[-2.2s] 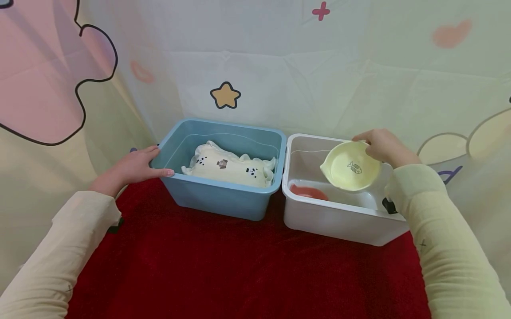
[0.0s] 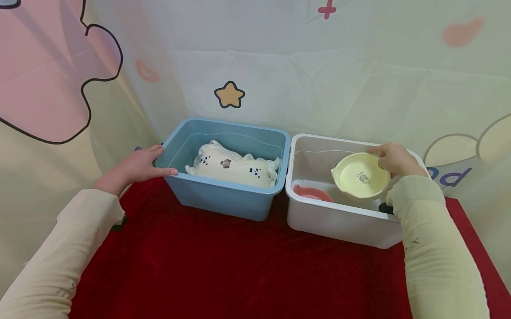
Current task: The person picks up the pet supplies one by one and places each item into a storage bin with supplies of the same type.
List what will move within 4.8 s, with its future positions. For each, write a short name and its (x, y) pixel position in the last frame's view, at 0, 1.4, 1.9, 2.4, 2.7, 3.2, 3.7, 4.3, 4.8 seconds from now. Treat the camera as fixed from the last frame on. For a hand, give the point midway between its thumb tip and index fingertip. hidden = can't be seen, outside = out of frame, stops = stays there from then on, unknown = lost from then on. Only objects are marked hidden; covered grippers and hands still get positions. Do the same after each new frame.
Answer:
pale yellow pet bowl: hidden (357, 184) (356, 185) (357, 186) (359, 189) (359, 191) stops

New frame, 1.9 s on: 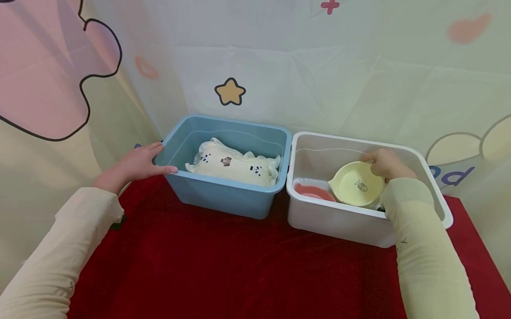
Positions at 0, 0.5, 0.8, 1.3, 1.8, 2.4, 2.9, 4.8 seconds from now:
right hand: (364, 164) (365, 166) (365, 167) (366, 170) (366, 172) (366, 174) (366, 176) (356, 173)

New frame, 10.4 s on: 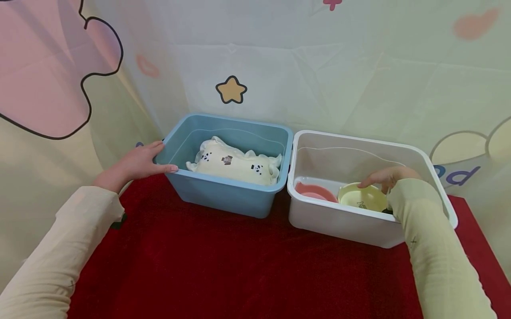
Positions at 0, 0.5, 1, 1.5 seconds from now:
right hand: (361, 182) (362, 184) (348, 180) unknown

